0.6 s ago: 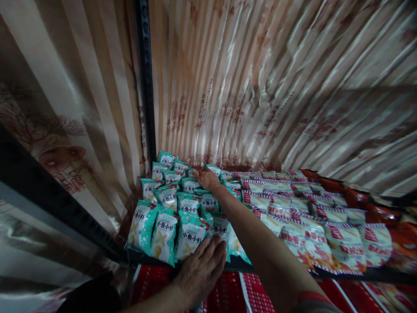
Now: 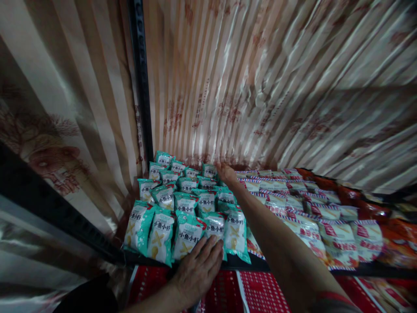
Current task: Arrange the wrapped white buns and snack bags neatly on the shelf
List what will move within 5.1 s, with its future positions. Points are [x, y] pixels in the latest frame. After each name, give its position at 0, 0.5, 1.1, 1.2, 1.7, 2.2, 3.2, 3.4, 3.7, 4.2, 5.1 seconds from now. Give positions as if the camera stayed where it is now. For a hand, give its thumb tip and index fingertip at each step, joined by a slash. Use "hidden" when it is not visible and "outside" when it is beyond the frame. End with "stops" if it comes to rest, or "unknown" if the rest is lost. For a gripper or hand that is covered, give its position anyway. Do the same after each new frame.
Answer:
left hand: [216, 267]/[224, 252] [215, 267]/[224, 251] [215, 266]/[224, 251] [216, 267]/[224, 251] [216, 267]/[225, 251] [214, 266]/[223, 251] [214, 270]/[225, 253] [213, 271]/[225, 254] [215, 273]/[226, 254] [218, 273]/[228, 253] [236, 279]/[244, 263]

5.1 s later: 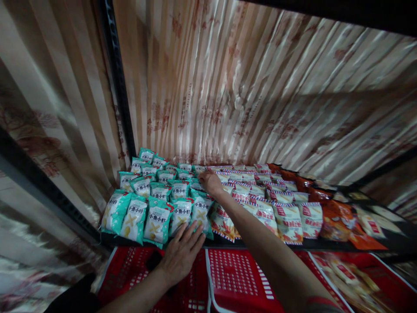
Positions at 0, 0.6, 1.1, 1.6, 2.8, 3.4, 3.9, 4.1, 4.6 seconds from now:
left hand: [197, 249]/[204, 236] [202, 248]/[207, 233] [209, 238]/[213, 225] [209, 239]/[213, 225] [210, 241]/[212, 226] [209, 241]/[213, 227] [209, 242]/[215, 227] [209, 243]/[215, 227] [222, 238]/[229, 225]
right hand: [201, 179]/[200, 183] [206, 173]/[204, 175] [204, 173]/[204, 176] [204, 171]/[202, 172] [202, 170]/[198, 167] [222, 166]/[217, 162] [246, 226]/[237, 213] [240, 225]/[234, 212] [238, 223]/[231, 210]

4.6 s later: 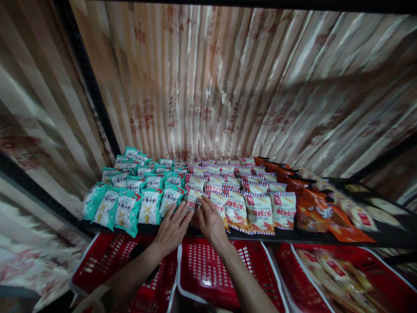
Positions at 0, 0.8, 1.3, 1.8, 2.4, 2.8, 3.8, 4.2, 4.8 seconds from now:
left hand: [186, 224]/[193, 211] [191, 224]/[196, 212] [190, 223]/[195, 211] [190, 223]/[194, 211] [196, 222]/[199, 209] [197, 222]/[199, 210] [196, 221]/[200, 206] stops
right hand: [200, 209]/[197, 198] [202, 189]/[202, 182] [197, 187]/[196, 182] [196, 186]/[195, 181] [195, 186]/[192, 181] [201, 180]/[196, 178] [200, 170]/[200, 170] [202, 165]/[203, 165] [196, 164]/[198, 163]

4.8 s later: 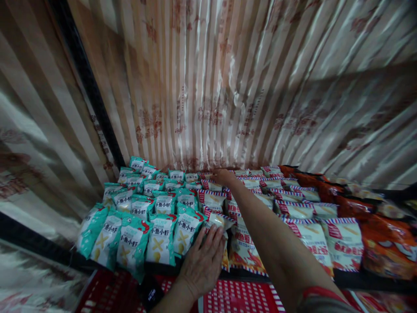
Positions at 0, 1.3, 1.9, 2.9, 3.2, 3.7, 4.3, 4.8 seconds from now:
teal and white snack bag: [132, 247] [132, 247] [132, 247] [122, 235] [117, 238] [111, 249] [104, 249] [39, 285]
left hand: [220, 258]/[224, 239] [219, 260]/[224, 239] [168, 281]/[166, 255] [146, 250]/[140, 228] [145, 253]/[140, 230] [138, 249]/[135, 228] [136, 247]/[134, 227] [83, 227]/[78, 211]
right hand: [211, 177]/[212, 175] [218, 169]/[220, 172] [197, 263]/[188, 236] [161, 250]/[162, 227] [159, 251]/[162, 227] [157, 250]/[159, 227] [138, 254]/[135, 233] [135, 256]/[137, 231]

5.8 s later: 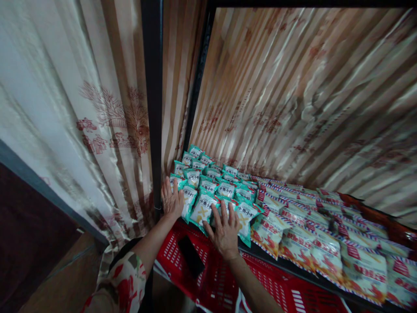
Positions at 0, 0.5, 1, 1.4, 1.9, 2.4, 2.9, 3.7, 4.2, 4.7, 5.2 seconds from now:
left hand: [181, 191]/[176, 179] [177, 191]/[174, 179] [182, 196]/[178, 183] [178, 196]/[176, 183] [183, 212]/[174, 194] [181, 202]/[178, 192] [172, 190]/[172, 180] [190, 212]/[199, 201] [200, 221]/[201, 201] [208, 222]/[213, 208] [228, 244]/[243, 237]
right hand: [207, 221]/[212, 205] [208, 222]/[212, 206] [201, 202]/[202, 192] [193, 186]/[194, 187] [196, 185]/[194, 187] [199, 184]/[196, 184] [206, 192]/[202, 184] [212, 226]/[210, 212] [222, 236]/[226, 221] [233, 245]/[231, 231] [253, 258]/[249, 241]

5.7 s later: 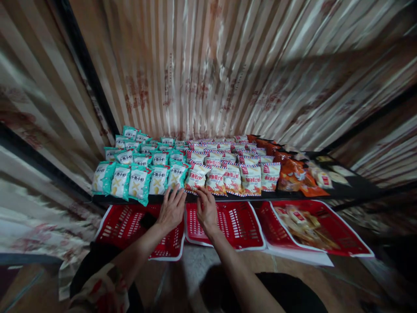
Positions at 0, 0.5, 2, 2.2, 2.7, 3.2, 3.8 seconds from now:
left hand: [183, 204]/[188, 194] [193, 213]/[191, 201] [203, 202]/[204, 195] [210, 201]/[212, 193] [208, 201]/[210, 193] [216, 190]/[218, 180] [209, 184]/[214, 176]
right hand: [200, 199]/[195, 191] [213, 205]/[207, 195] [227, 193]/[221, 186] [233, 192]/[228, 186] [225, 193]/[221, 188] [232, 171]/[224, 166] [211, 157]/[205, 155]

